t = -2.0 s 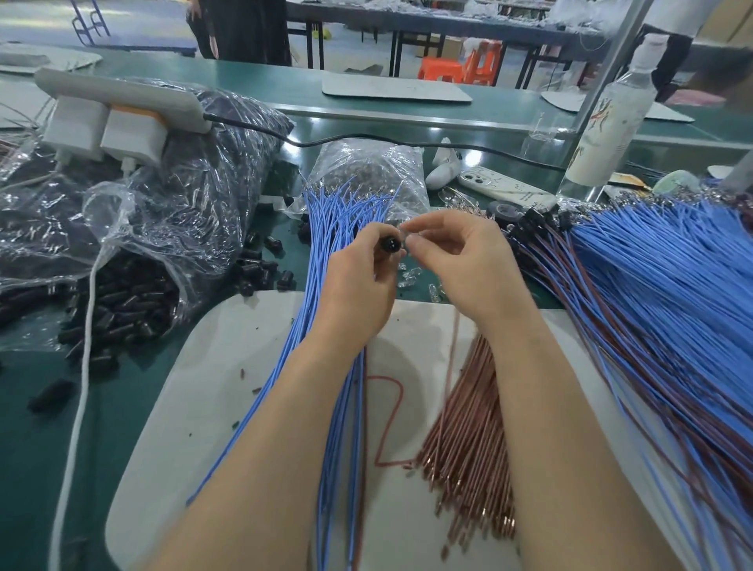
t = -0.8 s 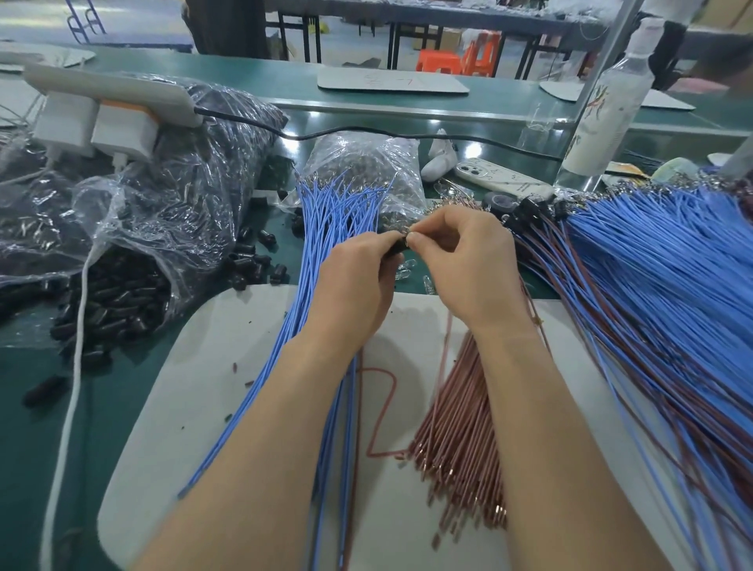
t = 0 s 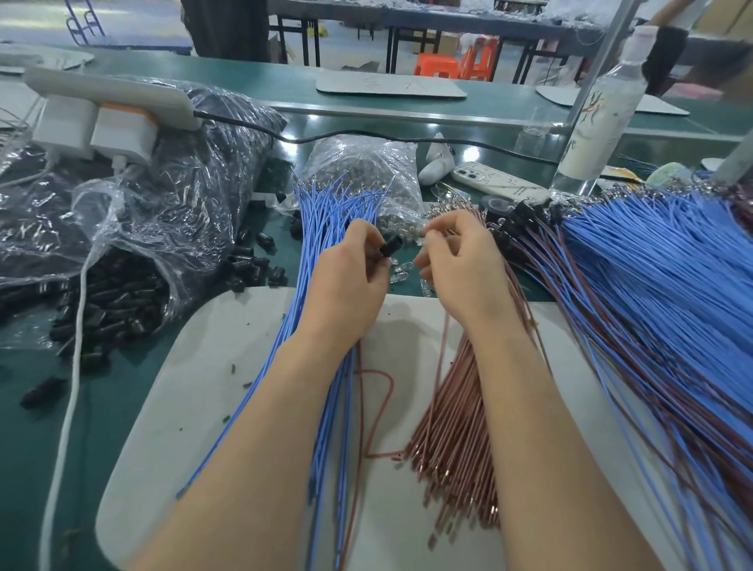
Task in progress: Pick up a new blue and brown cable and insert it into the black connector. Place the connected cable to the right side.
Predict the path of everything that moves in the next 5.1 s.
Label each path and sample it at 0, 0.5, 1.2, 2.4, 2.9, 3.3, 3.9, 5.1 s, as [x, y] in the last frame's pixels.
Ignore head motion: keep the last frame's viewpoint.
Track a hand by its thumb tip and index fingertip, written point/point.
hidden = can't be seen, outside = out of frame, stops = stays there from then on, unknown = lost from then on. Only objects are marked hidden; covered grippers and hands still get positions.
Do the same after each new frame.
black connector with blue and brown cables: [389, 246] [399, 242] [393, 239] [393, 252] [401, 262] [395, 257] [395, 144] hidden
small clear cap: [421, 233] [416, 234] [409, 235] [407, 249] [415, 255] [409, 247] [401, 123] hidden
left hand: [386, 255]/[385, 243] [389, 253]/[394, 258] [390, 251]/[393, 251] [379, 252]/[385, 252] [403, 263]/[401, 263] [396, 261]/[399, 262] [409, 152]/[408, 151] [463, 163]/[473, 179]
right hand: [431, 229]/[420, 232] [384, 245]/[401, 243] [413, 227]/[412, 224] [409, 247]/[403, 241] [416, 259]/[413, 252] [414, 244]/[409, 244] [402, 198]/[351, 215] [458, 238]/[457, 233]

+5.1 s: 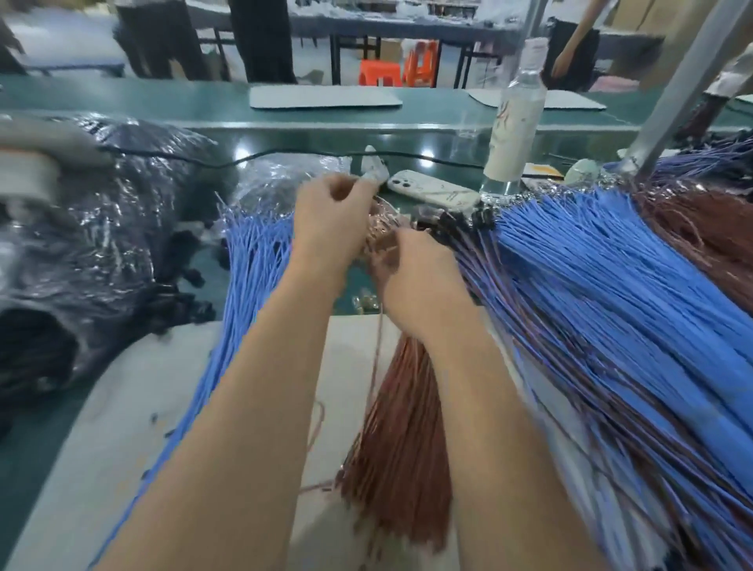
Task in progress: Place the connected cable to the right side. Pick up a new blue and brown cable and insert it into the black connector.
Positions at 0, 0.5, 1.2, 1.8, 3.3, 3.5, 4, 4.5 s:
black connector: hidden hidden hidden [300, 246] [257, 241] [272, 249] [297, 259] [300, 260]
blue cable: hidden hidden hidden hidden [415, 271] [391, 242] [428, 231] [415, 230]
left hand: [372, 182]/[381, 198] [85, 234]/[88, 227] [118, 227]/[123, 222] [308, 255]/[307, 255] [271, 241]/[261, 237] [284, 248]/[275, 244] [313, 261]/[304, 263] [316, 264]/[309, 264]
right hand: [376, 256]/[378, 250] [185, 294]/[187, 276] [162, 282]/[175, 272] [313, 244]/[301, 242] [357, 205]/[347, 211] [391, 188]/[378, 190] [436, 224]/[431, 225] [397, 230]/[384, 222]

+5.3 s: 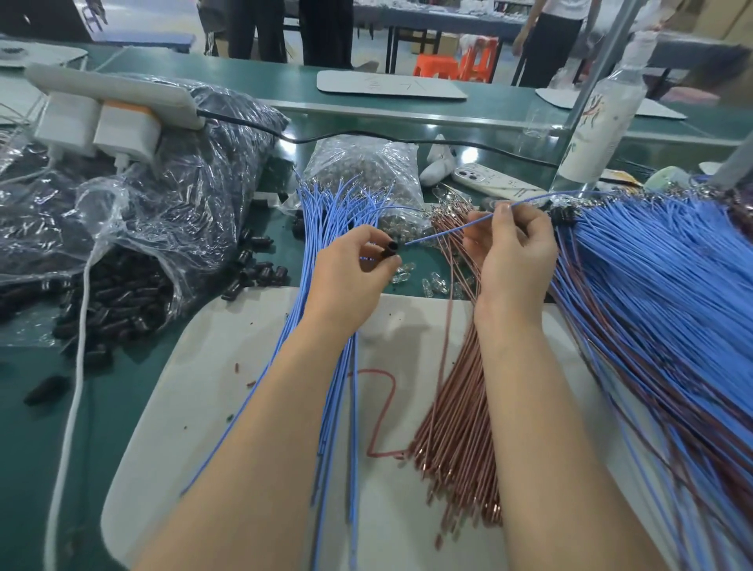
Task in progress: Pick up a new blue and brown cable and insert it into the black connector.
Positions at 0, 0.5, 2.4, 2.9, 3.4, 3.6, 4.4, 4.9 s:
black connector: [389, 248] [397, 253] [367, 217] [404, 238] [420, 253] [416, 249] [404, 233] [391, 223]
blue cable: [524, 201] [528, 174] [362, 347] [387, 389] [399, 397] [401, 397] [387, 397] [392, 391]
left hand: [398, 255]/[395, 248] [402, 260]/[407, 251] [377, 220]/[384, 243] [409, 252]/[410, 248] [411, 253]/[408, 267] [412, 254]/[406, 269] [405, 242]/[405, 239] [396, 234]/[393, 227]
right hand: [503, 207]/[499, 207] [474, 199]/[474, 201] [383, 240]/[378, 268] [409, 233]/[400, 232] [419, 240]/[416, 241] [417, 240]/[409, 243] [421, 227]/[416, 234] [384, 249]/[381, 261]

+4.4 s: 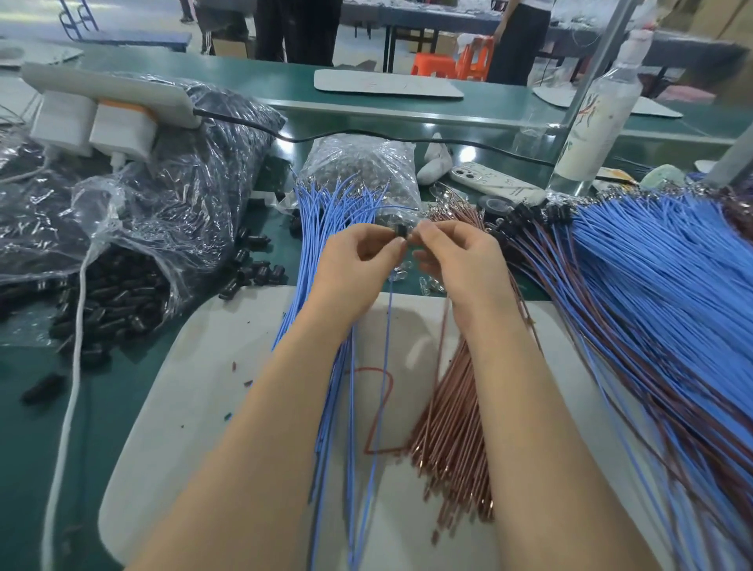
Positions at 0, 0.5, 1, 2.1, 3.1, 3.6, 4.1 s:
black connector: [400, 231] [387, 221] [381, 218] [375, 220] [410, 247] [407, 247] [409, 253]
blue cable: [384, 394] [389, 388] [386, 390] [361, 389] [368, 395] [354, 395] [341, 401]
brown cable: hidden hidden hidden [429, 329] [508, 218] [529, 185] [538, 176]
left hand: [401, 240]/[401, 237] [393, 231]/[389, 225] [389, 228]/[383, 222] [374, 222]/[386, 226] [409, 256]/[410, 251] [410, 252]/[410, 246] [412, 258]/[416, 253]
right hand: [418, 225]/[413, 232] [381, 247]/[378, 259] [378, 251]/[382, 258] [430, 248]/[421, 231] [483, 210]/[469, 222] [478, 208]/[475, 209] [458, 203]/[454, 209]

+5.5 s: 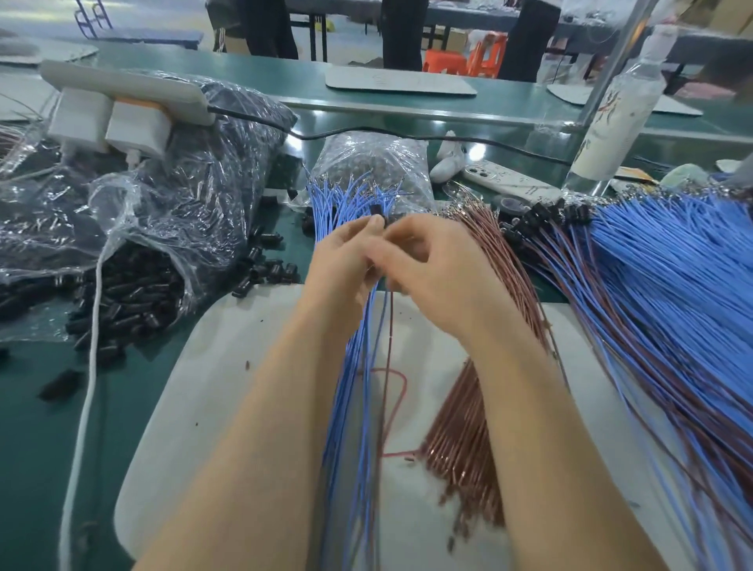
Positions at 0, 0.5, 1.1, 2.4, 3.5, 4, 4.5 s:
black connector: [376, 212] [396, 216] [387, 209] [381, 221] [410, 236] [400, 242] [411, 246]
blue cable: [366, 394] [370, 396] [364, 396] [354, 399] [347, 417] stops
brown cable: [387, 377] [381, 390] [386, 390] [415, 376] [414, 383] [400, 395] [402, 392]
left hand: [380, 219]/[384, 219] [395, 223]/[398, 229] [390, 217]/[396, 219] [379, 232]/[391, 214] [398, 249]/[423, 231] [399, 251]/[399, 265] [404, 258]/[412, 259]
right hand: [352, 248]/[362, 256] [392, 261]/[395, 282] [387, 277]/[384, 296] [408, 254]/[401, 245] [411, 243]/[415, 235] [446, 228]/[433, 234] [423, 276]/[431, 269]

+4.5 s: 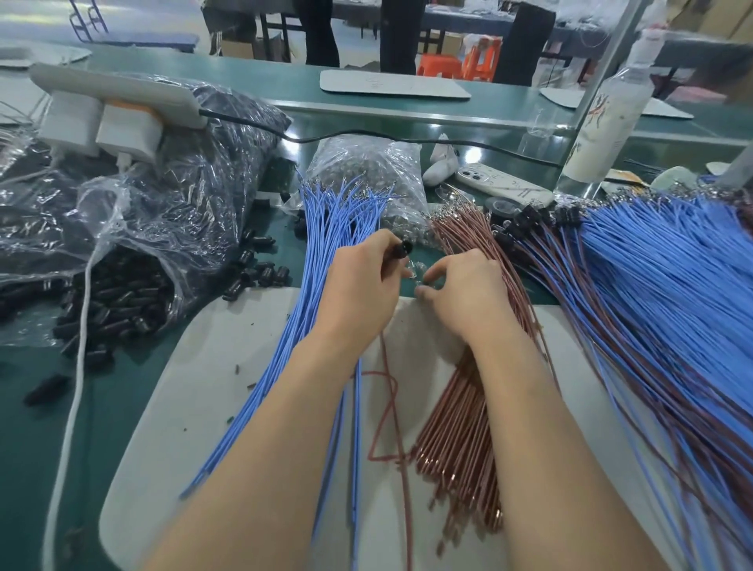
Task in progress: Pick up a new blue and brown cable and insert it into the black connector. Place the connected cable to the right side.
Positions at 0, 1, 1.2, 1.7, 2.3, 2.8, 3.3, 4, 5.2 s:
black connector: [401, 248] [394, 245] [393, 246] [393, 247] [415, 252] [409, 250] [405, 221] [556, 177] hidden
blue cable: [338, 424] [339, 428] [335, 428] [335, 435] hidden hidden hidden [638, 277] hidden
brown cable: [393, 394] [394, 398] [395, 398] [391, 399] [369, 406] [366, 407] [371, 393] [648, 292] hidden
small clear cap: hidden [409, 236] [405, 240] [402, 243] [427, 244] [419, 243] [418, 213] hidden hidden
left hand: [395, 260]/[403, 262] [388, 255]/[396, 258] [387, 256]/[395, 259] [381, 256]/[388, 260] [416, 262]/[422, 251] [410, 255]/[417, 253] [409, 229]/[416, 219] [615, 216]/[608, 226] [161, 168]/[169, 164]
right hand: [414, 278]/[423, 271] [417, 229]/[415, 226] [413, 233]/[411, 231] [409, 239]/[405, 240] [429, 242]/[427, 240] [423, 241]/[417, 240] [433, 210]/[414, 211] [657, 306]/[652, 315] [262, 244]/[248, 232]

